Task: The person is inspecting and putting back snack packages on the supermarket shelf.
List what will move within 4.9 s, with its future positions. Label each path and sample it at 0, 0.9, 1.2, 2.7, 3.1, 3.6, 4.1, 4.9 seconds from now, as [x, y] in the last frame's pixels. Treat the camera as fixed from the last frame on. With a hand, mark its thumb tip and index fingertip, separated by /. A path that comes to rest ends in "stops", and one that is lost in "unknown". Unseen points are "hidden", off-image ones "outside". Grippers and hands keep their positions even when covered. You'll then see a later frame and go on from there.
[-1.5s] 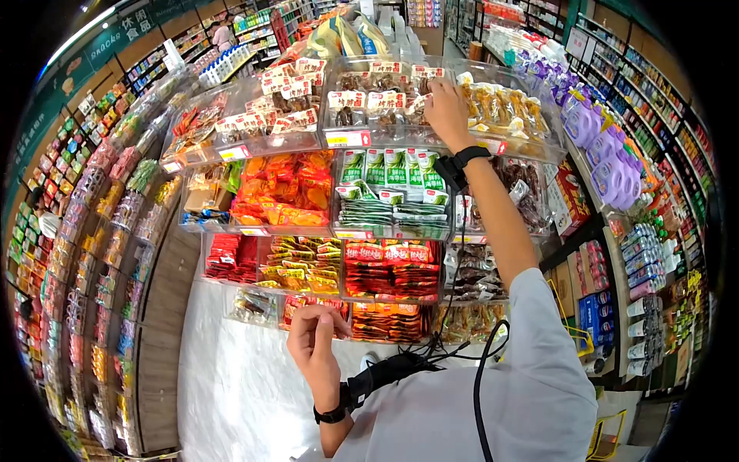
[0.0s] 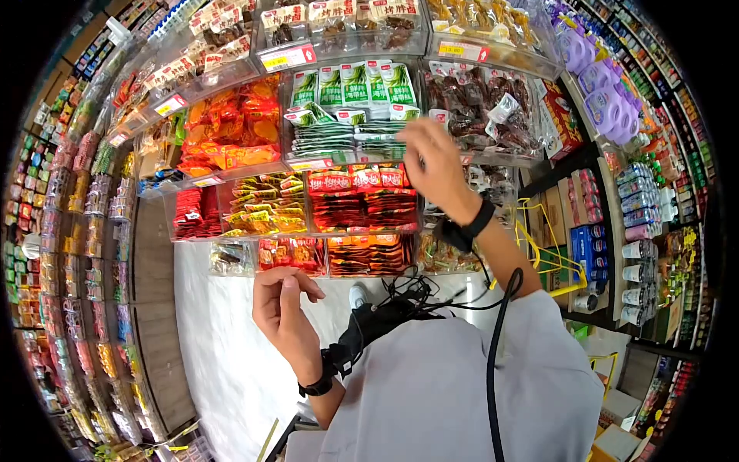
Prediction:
orange hot pot snack pouch: hidden hidden hidden [323, 288] [325, 285] [343, 286] [354, 278] [356, 275]
left hand: [288, 273]/[296, 271] [289, 275]/[294, 272] [241, 302]/[247, 298] [308, 276]/[317, 259] [307, 276]/[315, 258] [327, 276]/[333, 262] [332, 267]/[343, 256] [328, 258]/[345, 252]
right hand: [412, 144]/[404, 134] [408, 254]/[406, 256] [387, 235]/[389, 236] [346, 306]/[340, 286] [351, 307]/[343, 286] [365, 305]/[384, 300] [373, 295]/[391, 286] [380, 289]/[395, 282]

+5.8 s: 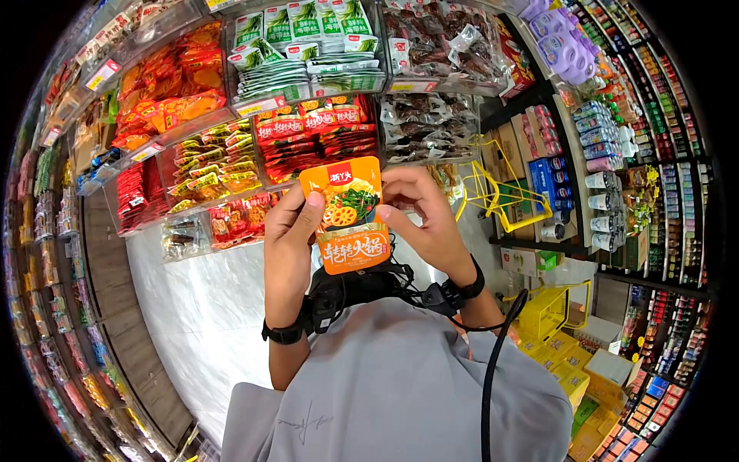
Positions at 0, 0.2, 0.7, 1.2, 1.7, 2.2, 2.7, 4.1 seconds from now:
orange hot pot snack pouch: [346, 215] [348, 215] [354, 213] [357, 211] [356, 208] [356, 205] [363, 201] [378, 69]
left hand: [315, 186]/[333, 177] [315, 187]/[334, 178] [323, 189]/[340, 181] [330, 188]/[347, 179] [330, 184]/[346, 179] [333, 184]/[345, 175] [342, 186]/[349, 178] [413, 231]/[420, 231]
right hand: [379, 210]/[382, 178] [380, 212]/[387, 174] [380, 211]/[389, 170] [381, 210]/[390, 170] [378, 206]/[387, 168] [379, 201]/[385, 165] [376, 199]/[377, 164] [382, 73]/[407, 51]

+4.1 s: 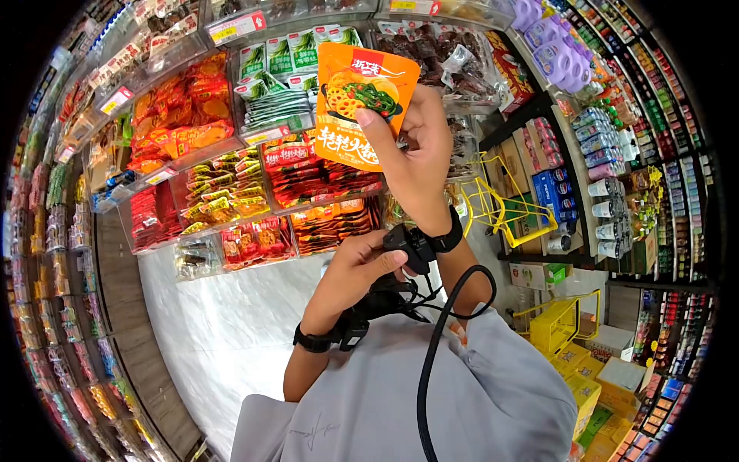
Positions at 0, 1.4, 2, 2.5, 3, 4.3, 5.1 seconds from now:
orange hot pot snack pouch: [360, 106] [339, 157] [347, 172] [291, 176] [327, 177] [326, 203] [281, 224]
left hand: [403, 250]/[412, 250] [373, 251]/[384, 229] [332, 225]/[353, 225] [294, 217]/[308, 206] [327, 228]/[307, 198] [297, 234]/[283, 236] [259, 256]/[249, 260]
right hand: [363, 110]/[386, 87] [347, 152]/[353, 121] [358, 163]/[359, 139] [351, 170]/[348, 138] [340, 179]/[326, 161] [336, 168]/[316, 172] [284, 190]/[271, 193]

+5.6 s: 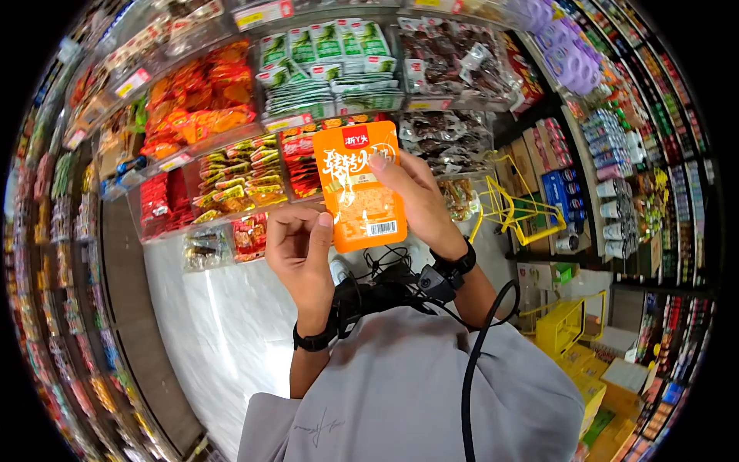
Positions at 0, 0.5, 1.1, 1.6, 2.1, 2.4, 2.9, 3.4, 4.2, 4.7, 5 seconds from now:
orange hot pot snack pouch: [360, 186] [437, 175] [428, 162] [387, 169] [372, 220] [369, 216] [327, 224] [343, 217] [362, 213] hidden hidden
left hand: [325, 212]/[315, 215] [395, 189]/[388, 188] [388, 184]/[394, 194] [294, 207]/[301, 211] [252, 240]/[259, 244] [243, 244]/[249, 245] [299, 217]/[308, 218] [332, 218]/[328, 203] [279, 267]/[278, 260] [286, 256]/[285, 251] [336, 232]/[338, 222]
right hand: [378, 153]/[354, 155] [460, 151]/[433, 148] [450, 136]/[428, 130] [393, 158]/[385, 160] [367, 207]/[372, 210] [362, 203]/[368, 196] [330, 223]/[312, 209] [357, 211]/[337, 182] [372, 215]/[376, 217] [370, 222]/[372, 223] [386, 213]/[381, 210]

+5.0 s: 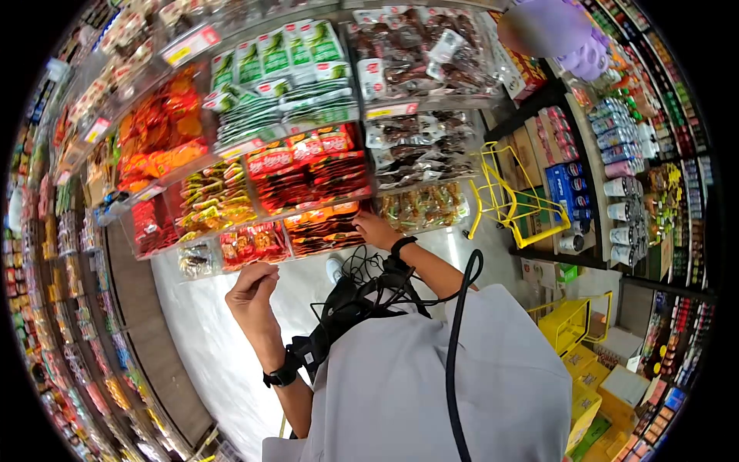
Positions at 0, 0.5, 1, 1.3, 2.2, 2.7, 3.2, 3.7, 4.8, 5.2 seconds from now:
clear pack of golden chicken snack: hidden hidden hidden [421, 213] [296, 249] [288, 279] [307, 279] [315, 280] [298, 272] [305, 267]
left hand: [275, 274]/[274, 266] [356, 249]/[361, 238] [345, 228]/[347, 223] [349, 216]/[354, 208] [259, 252]/[271, 233] [238, 282]/[258, 259] [240, 289]/[273, 275] [247, 283]/[281, 289] [228, 276]/[266, 280] [235, 272]/[272, 274]
right hand: [360, 225]/[357, 221] [414, 199]/[424, 200] [411, 199]/[418, 200] [426, 220]/[430, 214] [325, 243]/[302, 281] [341, 301]/[316, 293] [361, 302]/[333, 296] [359, 299]/[336, 294] [347, 286]/[333, 283] [351, 280]/[337, 277]

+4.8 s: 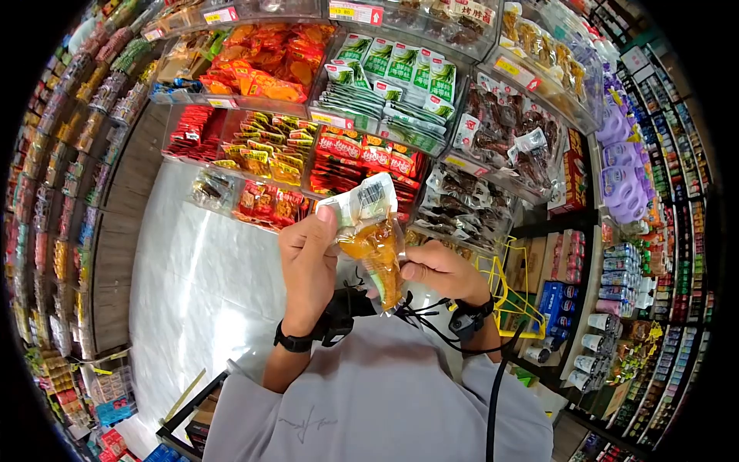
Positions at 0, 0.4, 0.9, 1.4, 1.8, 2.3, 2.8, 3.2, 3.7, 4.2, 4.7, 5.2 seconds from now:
clear pack of golden chicken snack: [371, 237] [378, 237] [405, 250] [455, 238] [436, 264] [441, 252] hidden hidden hidden hidden hidden hidden
clear pack of dark braised meat: hidden hidden hidden hidden hidden hidden hidden hidden hidden [493, 221] [473, 229] [433, 239]
left hand: [317, 203]/[345, 227] [325, 204]/[352, 226] [380, 225]/[384, 216] [394, 238]/[396, 227] [420, 252]/[424, 246] [412, 243]/[416, 240] unknown
right hand: [400, 270]/[380, 266] [404, 268]/[385, 262] [424, 269]/[395, 252] [468, 260]/[468, 248] [444, 273]/[447, 264] [438, 251]/[445, 247] [430, 244]/[437, 246] [432, 246]/[441, 247] [456, 252]/[456, 252] [494, 226]/[495, 222] [499, 213]/[497, 216] [463, 208]/[459, 207]

